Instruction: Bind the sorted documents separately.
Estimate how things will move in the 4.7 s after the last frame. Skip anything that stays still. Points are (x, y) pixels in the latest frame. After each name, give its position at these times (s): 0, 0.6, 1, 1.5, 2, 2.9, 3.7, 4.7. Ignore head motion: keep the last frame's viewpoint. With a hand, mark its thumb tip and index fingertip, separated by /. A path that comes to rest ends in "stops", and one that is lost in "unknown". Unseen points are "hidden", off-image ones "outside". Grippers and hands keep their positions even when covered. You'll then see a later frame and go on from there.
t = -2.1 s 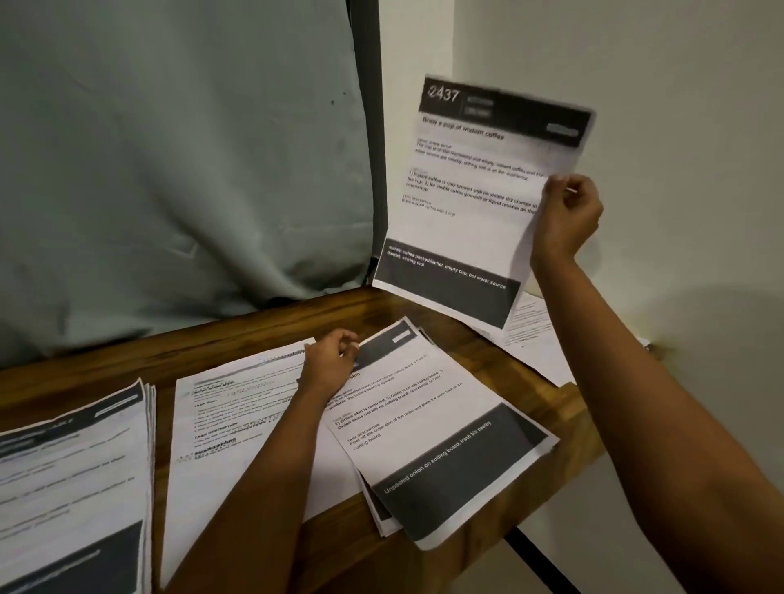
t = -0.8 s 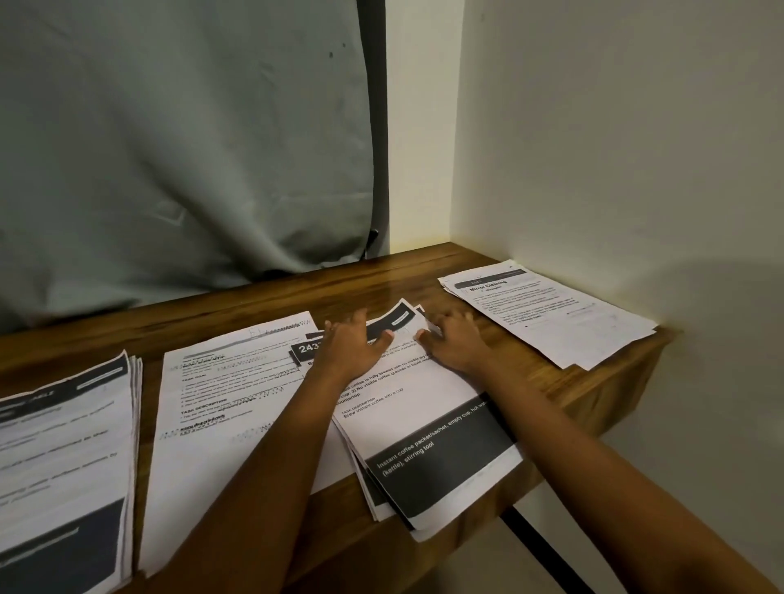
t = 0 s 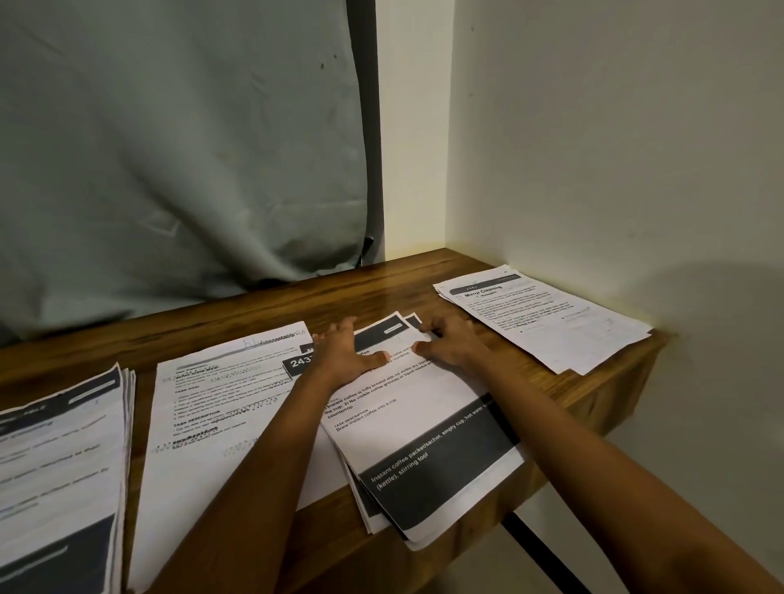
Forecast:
printed sheet numbered 2437: (407, 419) (406, 417) (386, 427) (384, 446) (383, 447) (384, 428) (277, 454) (370, 442)
printed sheet headed Multi-Room: hidden hidden hidden (448, 368) (435, 356) (470, 280) (439, 308) (440, 385)
left hand: (388, 355)/(354, 318) (385, 356)/(356, 319) (369, 303)/(360, 307) (358, 336)/(351, 326) (350, 326)/(342, 312) (325, 337)/(323, 333) (198, 312)/(213, 310) (299, 343)/(298, 343)
right hand: (409, 346)/(417, 338) (405, 349)/(423, 325) (389, 343)/(408, 343) (426, 352)/(453, 324) (432, 338)/(463, 320) (542, 238)/(528, 245) (481, 251)/(474, 253) (425, 344)/(443, 341)

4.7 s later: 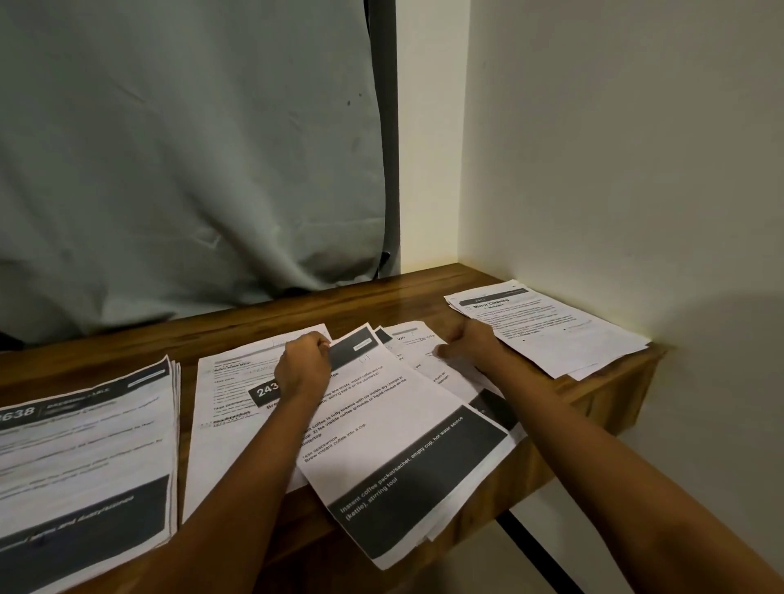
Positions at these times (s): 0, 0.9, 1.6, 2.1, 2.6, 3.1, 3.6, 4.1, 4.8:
printed sheet numbered 2437: (382, 435) (384, 440) (380, 435) (382, 442) (382, 447) (382, 448) (384, 441) (363, 455) (378, 449)
printed sheet headed Multi-Room: (447, 386) (441, 386) (451, 381) (446, 388) (446, 386) (445, 387) (451, 380) (430, 392) (450, 391)
white sheet with scribbled-out text: (429, 349) (430, 332) (471, 264) (494, 269) (487, 290) (482, 299) (504, 265) (484, 271) (427, 341)
left hand: (321, 343)/(320, 344) (336, 346)/(328, 339) (330, 334)/(331, 334) (345, 344)/(337, 337) (358, 350)/(344, 336) (357, 351)/(346, 336) (344, 330)/(342, 329) (280, 330)/(293, 328) (291, 318)/(310, 324)
right hand: (434, 348)/(451, 346) (450, 326)/(456, 336) (540, 230)/(535, 232) (566, 248)/(562, 252) (556, 282)/(553, 282) (549, 290)/(546, 288) (563, 278)/(561, 277) (543, 272)/(547, 268) (443, 307)/(445, 309)

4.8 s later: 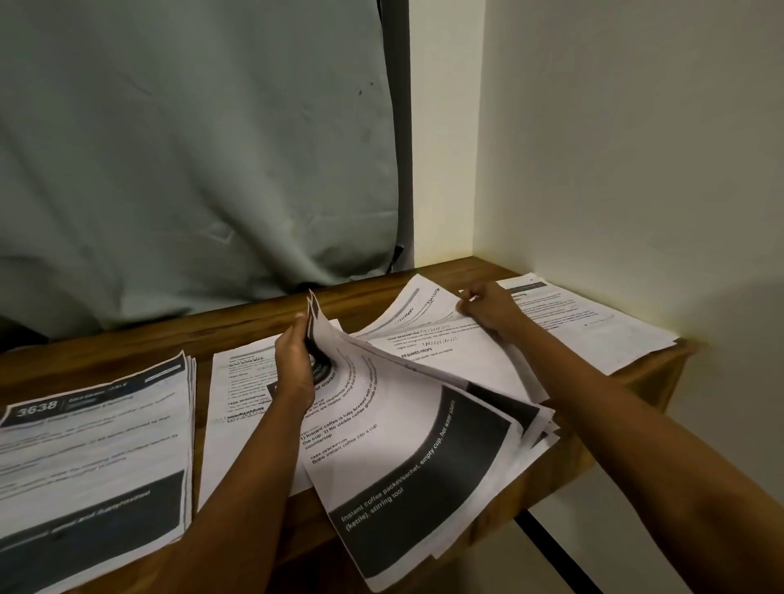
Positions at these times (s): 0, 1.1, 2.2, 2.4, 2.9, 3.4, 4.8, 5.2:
printed sheet numbered 2437: (392, 447) (393, 448) (391, 446) (385, 448) (369, 469) (368, 465) (387, 442) (388, 446)
printed sheet headed Multi-Room: (466, 389) (458, 380) (461, 379) (452, 375) (439, 378) (437, 377) (404, 355) (402, 353)
white sheet with scribbled-out text: (441, 337) (458, 320) (484, 338) (478, 331) (486, 275) (476, 287) hidden hidden
left hand: (303, 314)/(322, 320) (302, 315)/(319, 319) (357, 339)/(356, 332) (343, 341)/(347, 328) (328, 355)/(340, 348) (327, 354)/(340, 342) (344, 358)/(339, 336) (342, 358)/(338, 339)
right hand: (458, 302)/(460, 304) (500, 287)/(498, 290) (476, 336)/(480, 316) (481, 329)/(488, 309) (518, 269)/(530, 258) (508, 281)/(515, 272) (423, 363)/(435, 351) (435, 358)/(440, 352)

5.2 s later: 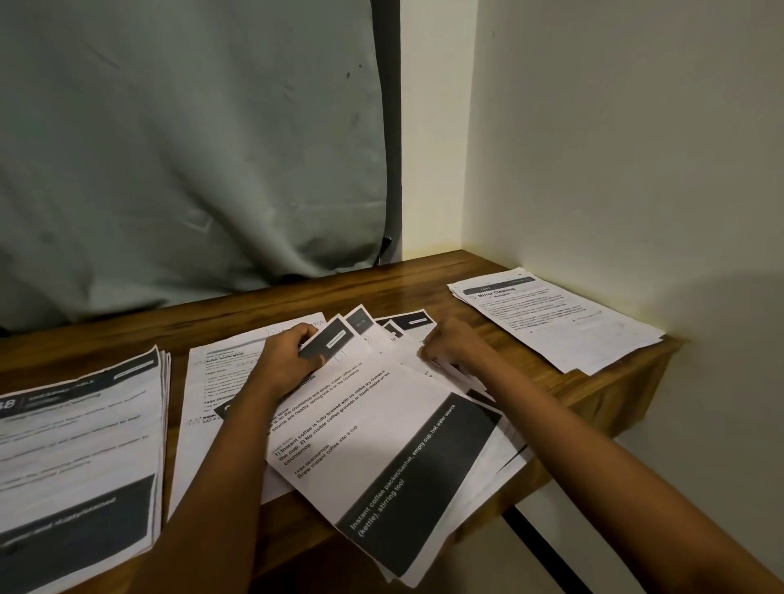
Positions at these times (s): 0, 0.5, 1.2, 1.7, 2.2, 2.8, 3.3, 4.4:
printed sheet numbered 2437: (374, 443) (380, 429) (381, 429) (384, 429) (377, 429) (376, 430) (383, 442) (367, 433)
printed sheet headed Multi-Room: (390, 348) (392, 334) (400, 338) (393, 331) (386, 326) (379, 332) (386, 338) hidden
printed sheet numbered 1573: hidden (417, 325) (453, 276) (449, 249) (448, 325) hidden hidden hidden
printed sheet numbered 1226: hidden hidden hidden hidden hidden (424, 344) (435, 338) (427, 232)
left hand: (327, 353)/(323, 334) (327, 358)/(319, 335) (312, 338)/(320, 317) (304, 332)/(318, 314) (306, 327)/(310, 319) (322, 339)/(319, 328) (328, 343)/(326, 331) (275, 315)/(276, 319)
right hand: (423, 353)/(428, 348) (427, 333)/(434, 325) (504, 215)/(500, 216) (497, 189)/(496, 187) (434, 286)/(438, 288) (433, 338)/(440, 337) (441, 332)/(454, 324) (479, 186)/(482, 182)

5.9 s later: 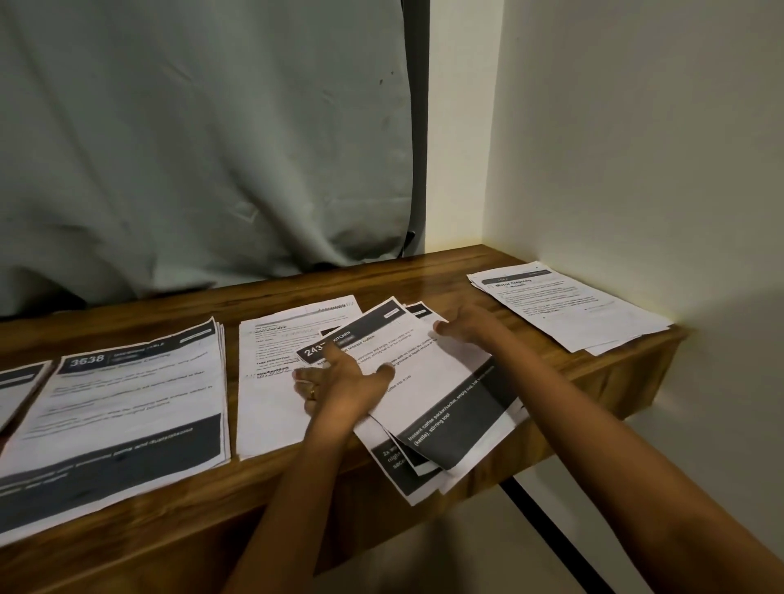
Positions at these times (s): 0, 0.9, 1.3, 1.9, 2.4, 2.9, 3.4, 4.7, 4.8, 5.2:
printed sheet numbered 2437: (410, 382) (415, 328) (428, 239) (435, 260) (437, 271) (447, 316) (450, 332) (455, 328) (456, 327) (449, 325)
left hand: (387, 365)/(330, 344) (356, 312)/(354, 296) (373, 210)/(358, 199) (382, 247)/(378, 238) (384, 269)/(379, 257) (406, 326)/(387, 304) (415, 334)/(405, 325) (461, 381)/(449, 349) stops
right hand: (431, 323)/(447, 333) (457, 299)/(466, 296) (485, 220)/(481, 212) (492, 250)/(490, 236) (490, 264)/(483, 259) (491, 306)/(499, 302) (490, 316)/(503, 306) (457, 364)/(456, 339) (468, 361)/(468, 337) (502, 350)/(505, 331)

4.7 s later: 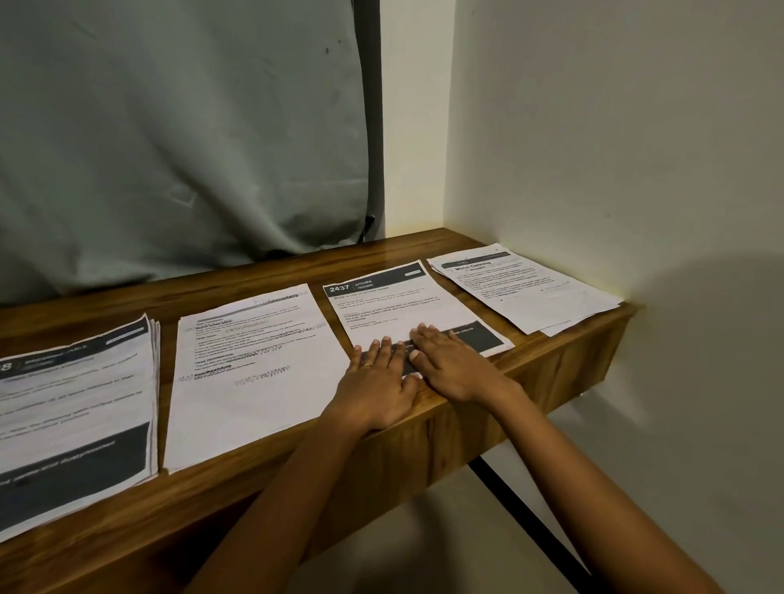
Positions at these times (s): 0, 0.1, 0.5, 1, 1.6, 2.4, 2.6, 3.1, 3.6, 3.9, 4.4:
Mirror Cleaning paper stack: (524, 288) (524, 288) (524, 288) (524, 288) (526, 267) (535, 264) (536, 265) (532, 258) (464, 245) (372, 258) (174, 217)
left hand: (416, 370)/(404, 337) (415, 370)/(404, 337) (416, 370)/(405, 336) (468, 298)/(460, 288) (512, 283)/(509, 275) (524, 279)/(513, 278) (531, 281)/(515, 276) (508, 283)/(484, 266) (424, 254)/(406, 219) (339, 276)/(330, 232) (214, 217)/(198, 190)
right hand: (412, 352)/(411, 326) (423, 348)/(425, 324) (458, 335)/(462, 315) (489, 296)/(501, 279) (560, 293)/(588, 292) (558, 293)/(588, 290) (560, 292)/(589, 290) (561, 288)/(590, 288) (491, 247)/(482, 276) (431, 279)/(425, 273) (342, 242)/(345, 220)

